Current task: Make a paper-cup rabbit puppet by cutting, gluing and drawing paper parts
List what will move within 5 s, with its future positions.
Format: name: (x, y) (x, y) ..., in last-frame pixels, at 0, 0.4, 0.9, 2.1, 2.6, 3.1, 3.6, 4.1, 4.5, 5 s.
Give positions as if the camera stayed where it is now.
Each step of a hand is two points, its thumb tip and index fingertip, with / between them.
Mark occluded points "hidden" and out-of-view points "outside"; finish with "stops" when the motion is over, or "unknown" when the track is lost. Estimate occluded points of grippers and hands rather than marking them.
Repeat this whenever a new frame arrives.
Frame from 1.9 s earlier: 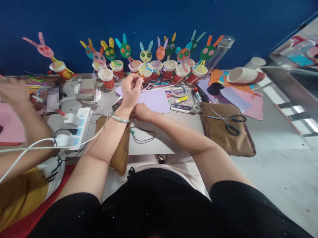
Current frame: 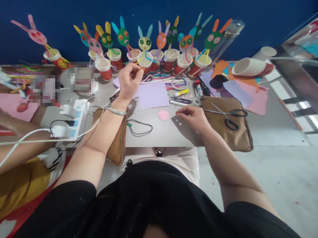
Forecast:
small orange paper circle: (143, 69) (164, 89) (177, 114) (173, 111) (174, 111) (176, 112) (176, 112) (176, 115) (177, 118) (177, 121)
small orange paper circle: hidden (177, 119) (178, 117) hidden hidden hidden hidden hidden (188, 122) (186, 122)
left hand: (145, 66)/(140, 73) (162, 90)/(161, 92) (176, 115)/(174, 116) (172, 109)/(173, 112) (174, 111)/(172, 111) (177, 113)/(175, 115) (175, 113)/(173, 117) (175, 121)/(173, 122) (177, 123)/(173, 124) (167, 126)/(163, 128)
right hand: (177, 114)/(177, 114) (181, 117)/(179, 117) (182, 118)/(180, 118) (181, 119)/(179, 120) (181, 118)/(181, 120) (182, 117)/(183, 115) (183, 116)/(182, 114) (184, 121)/(181, 119) (192, 121)/(190, 117) (210, 82)/(211, 80)

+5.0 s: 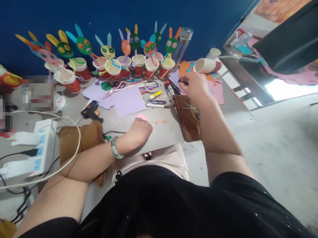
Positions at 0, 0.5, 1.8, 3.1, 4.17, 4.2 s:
yellow glue stick: (156, 95) (156, 95) (147, 107) (148, 112) stops
left hand: (147, 130)/(145, 132) (143, 129)/(144, 133) (148, 132)/(147, 123) stops
right hand: (176, 83)/(177, 80) (161, 103)/(160, 103) (144, 108)/(147, 108) (145, 116)/(145, 115) stops

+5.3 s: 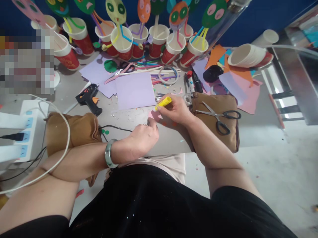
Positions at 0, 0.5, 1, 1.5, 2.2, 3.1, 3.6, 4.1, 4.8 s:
yellow glue stick: (163, 103) (163, 103) (166, 107) (162, 108) (162, 106) (166, 104) (161, 109) stops
right hand: (156, 108)/(159, 106) (156, 107)/(158, 106) (160, 112)/(162, 110) (158, 112)/(162, 112) (158, 111)/(159, 109) (159, 109)/(162, 107) (156, 114)/(158, 114) stops

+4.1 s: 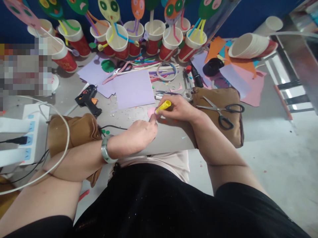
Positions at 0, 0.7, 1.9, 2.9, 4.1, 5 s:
yellow glue stick: (163, 106) (162, 107) (160, 102) (161, 100) (181, 84) (163, 89)
left hand: (153, 132)/(156, 118) (152, 133)/(153, 123) (148, 131)/(153, 120) (152, 131)/(152, 121) (153, 133)/(154, 125) (150, 132)/(150, 130)
right hand: (158, 112)/(160, 109) (158, 112)/(160, 110) (153, 109)/(155, 106) (154, 106)/(156, 104) (168, 87)/(171, 83) (170, 91)/(165, 87)

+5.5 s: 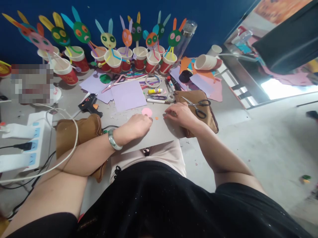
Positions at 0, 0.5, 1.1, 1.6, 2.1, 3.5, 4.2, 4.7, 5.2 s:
small orange paper circle: (164, 117) (158, 110) (148, 99) (148, 99) (148, 99) (151, 100) (145, 111) stops
left hand: (147, 126)/(146, 125) (148, 121)/(148, 119) (149, 101)/(147, 101) (147, 101)/(147, 101) (146, 101)/(147, 103) (154, 119)/(151, 122) (149, 129)/(150, 119) stops
right hand: (165, 115)/(164, 114) (165, 117)/(165, 117) (148, 96)/(153, 96) (148, 99)/(151, 100) (148, 101)/(150, 101) (150, 100)/(152, 101) (146, 110)/(148, 112) stops

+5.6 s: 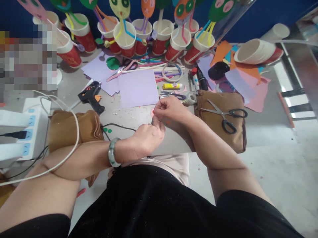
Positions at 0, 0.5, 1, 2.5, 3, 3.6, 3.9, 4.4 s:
right hand: (155, 112)/(157, 114) (155, 111)/(156, 114) (156, 111)/(157, 112) (155, 111)/(159, 110) stops

